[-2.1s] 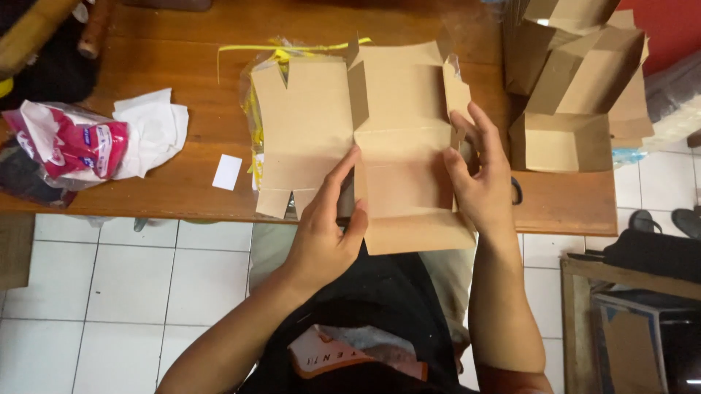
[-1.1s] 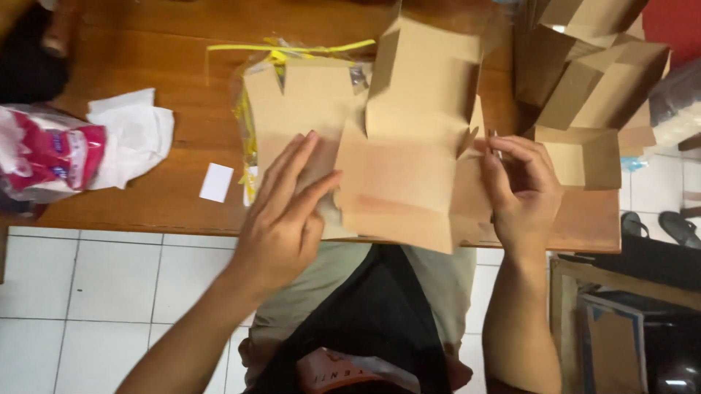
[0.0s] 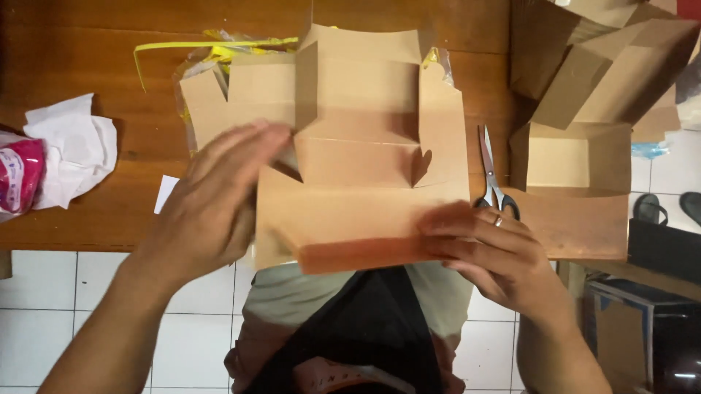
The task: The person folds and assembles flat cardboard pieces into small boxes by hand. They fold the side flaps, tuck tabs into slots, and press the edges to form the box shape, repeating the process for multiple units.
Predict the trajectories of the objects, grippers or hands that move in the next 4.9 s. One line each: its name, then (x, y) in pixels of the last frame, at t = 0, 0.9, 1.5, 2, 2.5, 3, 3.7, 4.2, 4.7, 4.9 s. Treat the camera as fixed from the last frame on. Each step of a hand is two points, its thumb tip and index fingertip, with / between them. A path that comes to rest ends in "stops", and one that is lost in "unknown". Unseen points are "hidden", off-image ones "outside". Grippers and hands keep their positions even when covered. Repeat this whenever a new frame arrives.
brown cardboard box blank: (361, 159) (354, 159) (369, 144) (371, 145) (362, 150) (367, 146) (363, 144) stops
left hand: (232, 189)/(276, 138) (266, 194)/(301, 191) (325, 195)/(262, 147) (371, 240)/(360, 191) (305, 215)/(238, 167) (314, 220)/(275, 180) (378, 259)/(362, 200) (288, 185)/(238, 123) (256, 159)/(274, 118) (256, 162)/(299, 125)
right hand: (444, 261)/(432, 244) (467, 242)/(416, 195) (409, 197)/(482, 133) (407, 197)/(488, 146) (434, 221)/(454, 220) (419, 199)/(447, 185) (393, 198)/(455, 133) (394, 198)/(463, 134) (392, 199)/(456, 134) (394, 199)/(456, 136)

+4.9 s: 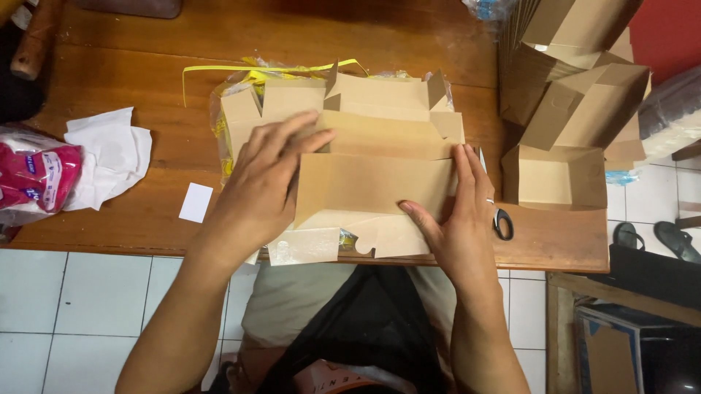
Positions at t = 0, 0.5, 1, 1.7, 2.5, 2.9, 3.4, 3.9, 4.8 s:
brown cardboard box blank: (379, 151) (376, 152) (378, 153) (390, 164) (385, 185) (382, 180) (380, 173) (399, 174) (405, 178)
left hand: (289, 166)/(331, 134) (271, 151)/(277, 119) (369, 244)/(368, 205) (332, 255)/(347, 220) (340, 281)/(340, 265) (343, 237)/(320, 243) (339, 216)/(311, 190) (308, 220)/(315, 211) (317, 191)/(289, 134)
right hand: (405, 203)/(460, 149) (404, 203)/(461, 147) (405, 204)/(462, 149) (458, 220)/(501, 175) (441, 251)/(471, 193) (436, 234)/(442, 219) (432, 229)/(449, 212) (441, 268)/(453, 243) (477, 169)/(513, 132)

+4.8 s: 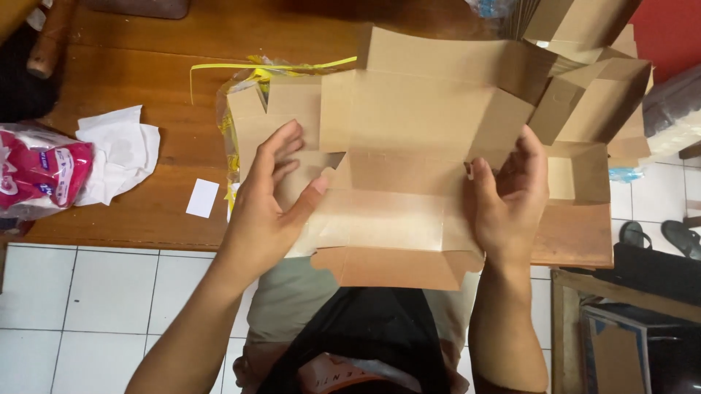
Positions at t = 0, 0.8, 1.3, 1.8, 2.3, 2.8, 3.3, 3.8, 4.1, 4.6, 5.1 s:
brown cardboard box blank: (407, 170) (390, 175) (383, 194) (375, 204) (377, 209) (375, 217) (372, 223) (372, 227) (370, 229) (367, 222) (374, 224)
left hand: (322, 182)/(295, 126) (333, 123)/(331, 84) (328, 144)/(323, 112) (322, 123)/(337, 87) (329, 121)/(343, 89) (329, 128)/(337, 134) (334, 146)/(337, 149) (367, 191)/(377, 144) (342, 189)/(351, 143) (331, 162)/(330, 120) (324, 135)/(303, 89)
right hand: (479, 161)/(515, 125) (455, 131)/(476, 101) (429, 135)/(439, 93) (426, 137)/(427, 91) (424, 138)/(435, 100) (428, 144)/(423, 111) (424, 148)/(418, 153) (384, 177)/(393, 146) (385, 181)/(390, 142) (423, 174)/(433, 140) (434, 133)/(457, 89)

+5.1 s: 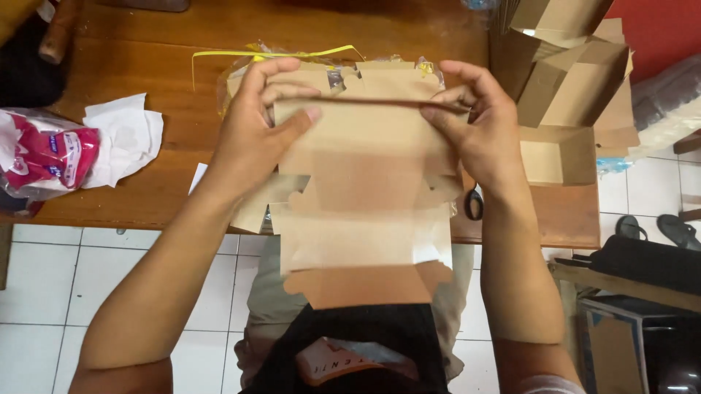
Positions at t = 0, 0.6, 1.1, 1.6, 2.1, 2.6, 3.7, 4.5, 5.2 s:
brown cardboard box blank: (367, 197) (371, 185) (372, 203) (372, 206) (368, 206) (363, 202) (371, 181) (372, 171) (371, 159)
left hand: (318, 111)/(298, 68) (318, 157)/(313, 132) (289, 180)/(318, 171) (295, 206)/(345, 171) (289, 219)/(333, 167) (254, 208)/(308, 172) (327, 151)/(328, 102) (318, 130)/(311, 92) (333, 158)/(314, 102)
right hand: (423, 111)/(443, 68) (413, 146)/(417, 133) (415, 194)/(408, 146) (462, 192)/(414, 133) (402, 201)/(404, 143) (411, 240)/(407, 145) (431, 205)/(410, 131) (445, 117)/(461, 108) (436, 117)/(455, 100)

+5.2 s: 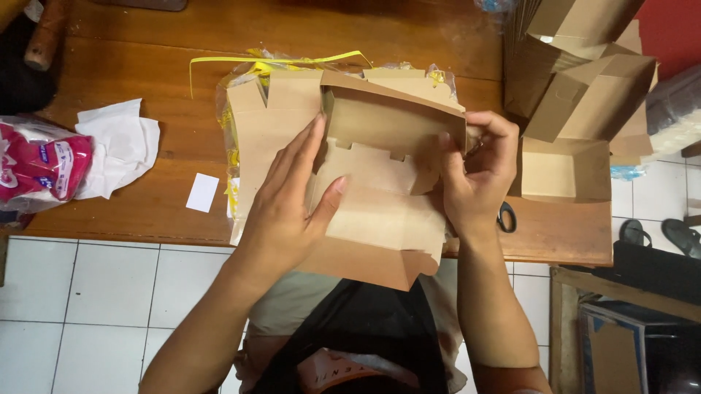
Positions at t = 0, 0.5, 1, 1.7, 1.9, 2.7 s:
left hand: (341, 181)/(321, 122) (343, 187)/(332, 130) (351, 194)/(347, 145) stops
right hand: (450, 135)/(471, 119) (463, 135)/(470, 118) (457, 134)/(466, 110) stops

